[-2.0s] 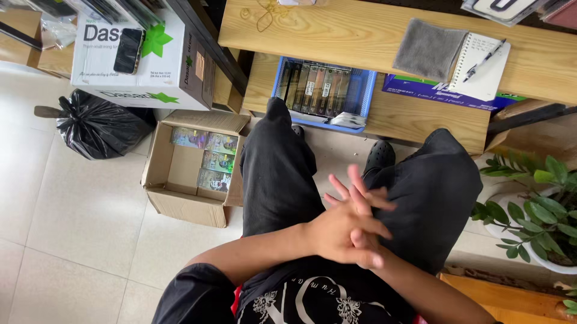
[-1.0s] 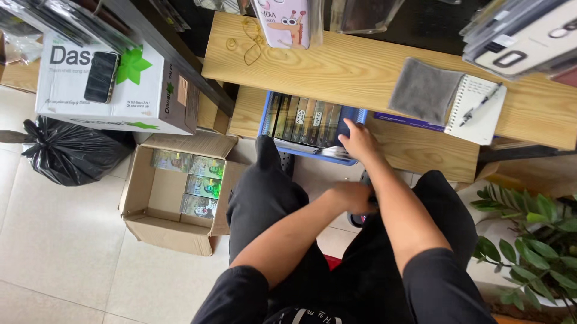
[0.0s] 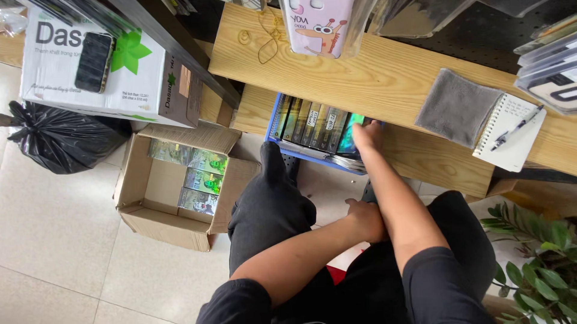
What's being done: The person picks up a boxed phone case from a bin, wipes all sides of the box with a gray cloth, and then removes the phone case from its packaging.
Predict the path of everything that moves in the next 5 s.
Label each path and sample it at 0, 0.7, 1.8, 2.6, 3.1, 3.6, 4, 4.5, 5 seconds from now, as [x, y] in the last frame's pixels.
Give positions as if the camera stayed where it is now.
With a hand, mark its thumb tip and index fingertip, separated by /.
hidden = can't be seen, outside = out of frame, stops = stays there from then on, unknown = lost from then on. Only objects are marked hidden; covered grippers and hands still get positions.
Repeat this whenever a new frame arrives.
holographic product box: [352, 133] [405, 162] [409, 140] [429, 143] [431, 150] [444, 202] [463, 213] [403, 148] [435, 183]
gray cloth: [458, 108] [458, 108] [460, 114] [430, 158] [378, 184] [429, 152] [478, 141] [375, 196] [430, 162]
left hand: [379, 230]/[373, 219] [401, 204]/[395, 193] [360, 107]/[386, 105] [381, 127]/[408, 131] [365, 131]/[417, 138] [417, 158]/[435, 147] [430, 180]/[441, 153] [369, 126]/[374, 108] [405, 170]/[406, 136]
right hand: [357, 127]/[365, 124] [416, 173]/[413, 158] [424, 140]/[433, 119] [396, 207]/[396, 189] [349, 233]/[366, 182] [425, 179]/[458, 128] [541, 140]/[486, 118] [372, 227]/[367, 183] [437, 173]/[446, 136]

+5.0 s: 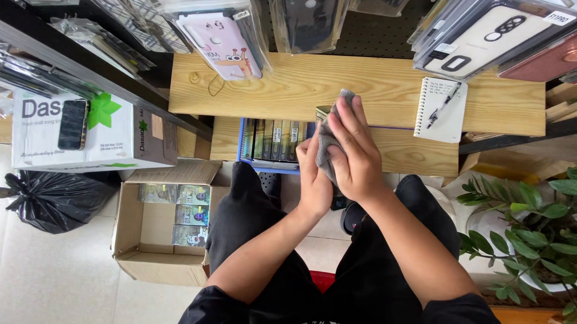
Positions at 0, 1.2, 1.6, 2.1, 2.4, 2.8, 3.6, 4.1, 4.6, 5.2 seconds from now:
holographic product box: [328, 153] [257, 125] [276, 133] [280, 127] [299, 146] [336, 166] [269, 113] [285, 122] [288, 131] [297, 131]
gray cloth: [331, 140] [298, 190] [353, 151] [334, 173] [334, 161] [369, 140] [334, 161] [346, 144] [343, 154] [327, 166]
left hand: [327, 154]/[319, 125] [218, 109]/[246, 97] [239, 112]/[277, 100] [245, 109]/[264, 98] [272, 128]/[282, 108] [314, 146]/[328, 139] [232, 117]/[242, 100] [302, 148]/[286, 114] [310, 154]/[286, 105] [309, 150]/[287, 108]
right hand: [331, 146]/[329, 115] [306, 192]/[289, 183] [398, 122]/[358, 111] [333, 164]/[318, 135] [332, 170]/[327, 129] [372, 147]/[371, 101] [341, 133]/[329, 129] [351, 133]/[347, 100] [357, 128]/[344, 110] [339, 143]/[329, 138]

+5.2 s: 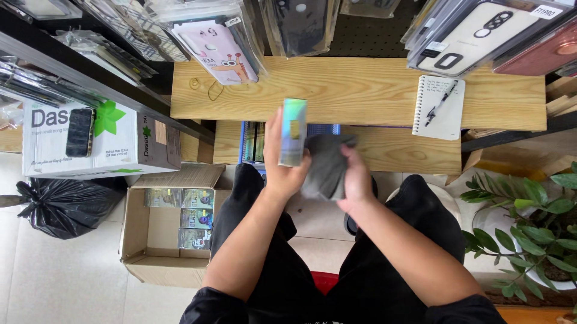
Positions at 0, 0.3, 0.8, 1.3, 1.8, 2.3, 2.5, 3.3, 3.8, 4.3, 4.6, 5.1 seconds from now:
holographic product box: [292, 132] [321, 152] [320, 161] [329, 151] [311, 164] [308, 181] [298, 137] [317, 180] [271, 132] [322, 190] [300, 137] [266, 131]
gray cloth: [325, 167] [353, 149] [348, 151] [372, 147] [354, 153] [323, 145] [295, 174] [320, 142] [287, 179] [321, 137] [294, 168] [286, 175]
left hand: [306, 150]/[281, 110] [327, 159]/[331, 120] [336, 167]/[335, 145] [319, 170]/[320, 131] [318, 144]/[314, 116] [297, 143]/[327, 147] [265, 118]/[315, 119] [308, 146]/[328, 169] [232, 117]/[275, 100] [316, 146]/[335, 159] [281, 120]/[314, 121] [230, 112]/[271, 99]
right hand: [336, 143]/[326, 138] [356, 196]/[339, 161] [342, 195]/[323, 155] [381, 138]/[370, 125] [359, 140]/[349, 125] [307, 189]/[291, 152] [289, 209]/[268, 180] [321, 156]/[322, 116] [283, 211]/[268, 180] [320, 165]/[314, 122] [285, 208]/[273, 171] [288, 197]/[270, 174]

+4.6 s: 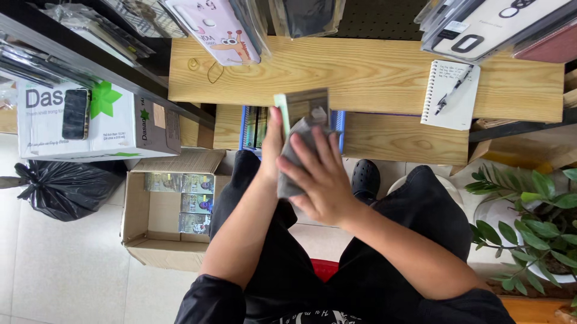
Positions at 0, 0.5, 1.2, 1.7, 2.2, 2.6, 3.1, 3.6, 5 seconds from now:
holographic product box: [305, 124] [269, 117] [292, 136] [239, 111] [265, 117] [273, 119] [284, 124] [317, 115] [287, 118]
gray cloth: [299, 157] [289, 164] [316, 135] [311, 156] [380, 83] [383, 81] stops
left hand: [285, 105]/[320, 107] [232, 96]/[275, 82] [267, 103]/[299, 96] [196, 95]/[212, 85] [234, 89]/[258, 85] [243, 88]/[257, 92] [265, 93]/[287, 88] [339, 145]/[304, 86] [241, 98]/[276, 87]
right hand: [288, 198]/[276, 160] [291, 187]/[273, 163] [306, 160]/[304, 132] [323, 133]/[313, 120] [388, 66]/[397, 64] [416, 72]/[412, 63] [373, 90]/[375, 77] [344, 122]/[339, 108] [321, 137]/[331, 131]

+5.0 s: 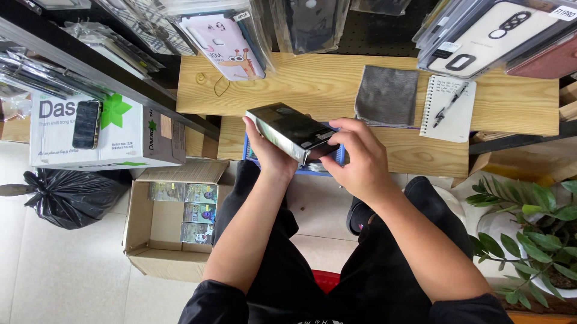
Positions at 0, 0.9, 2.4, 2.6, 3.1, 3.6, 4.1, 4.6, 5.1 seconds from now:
holographic product box: [290, 131] [284, 130] [301, 158] [289, 147] [267, 135] [269, 136] [259, 133] [224, 123] [265, 130]
stack of white sleeved packets: hidden hidden hidden [337, 147] [324, 147] [329, 150] [329, 149] [359, 106] [365, 88]
left hand: [246, 112]/[280, 102] [233, 112]/[263, 97] [307, 202]/[258, 147] [271, 188]/[231, 133] [225, 166]/[201, 115] [220, 161]/[204, 115] [204, 153]/[196, 108] [171, 123]/[186, 103] [229, 102]/[241, 99]
right hand: [323, 150]/[332, 144] [305, 178]/[301, 163] [333, 126]/[324, 124] [329, 130]/[324, 123] [322, 135]/[323, 122] [316, 139]/[314, 125] [319, 141]/[318, 122] [394, 112]/[393, 91] [397, 100]/[401, 87]

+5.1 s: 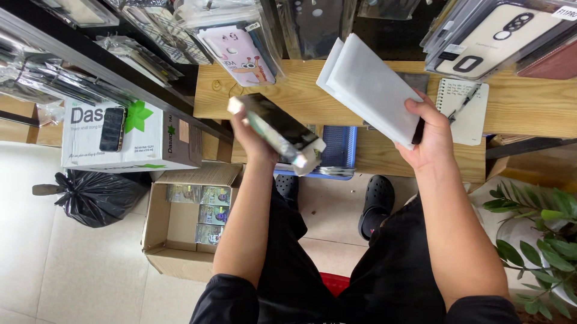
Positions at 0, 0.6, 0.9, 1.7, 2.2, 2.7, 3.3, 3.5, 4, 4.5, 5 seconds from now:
holographic product box: [275, 132] [279, 100] stops
stack of white sleeved packets: [371, 91] [368, 93] [362, 95] [324, 126] [323, 138] [344, 156] [361, 139] [357, 128] [346, 100] [348, 93] [343, 94]
left hand: [242, 106]/[253, 104] [303, 88]/[277, 91] [336, 123]/[319, 89] [357, 159]/[336, 103] [347, 158]/[329, 111] [371, 171]/[360, 116] [338, 151]/[383, 156] [365, 154]/[352, 107] [357, 124]/[315, 86] [348, 124]/[321, 81] [345, 121]/[317, 80]
right hand: [403, 102]/[407, 89] [401, 101]/[406, 89] [397, 104]/[401, 91] [364, 111]/[337, 121] [375, 112]/[348, 114] [371, 114]/[352, 116] [417, 102]/[407, 83] [381, 117]/[388, 83] [350, 104]/[354, 112] [340, 101]/[357, 76] [339, 100]/[360, 71]

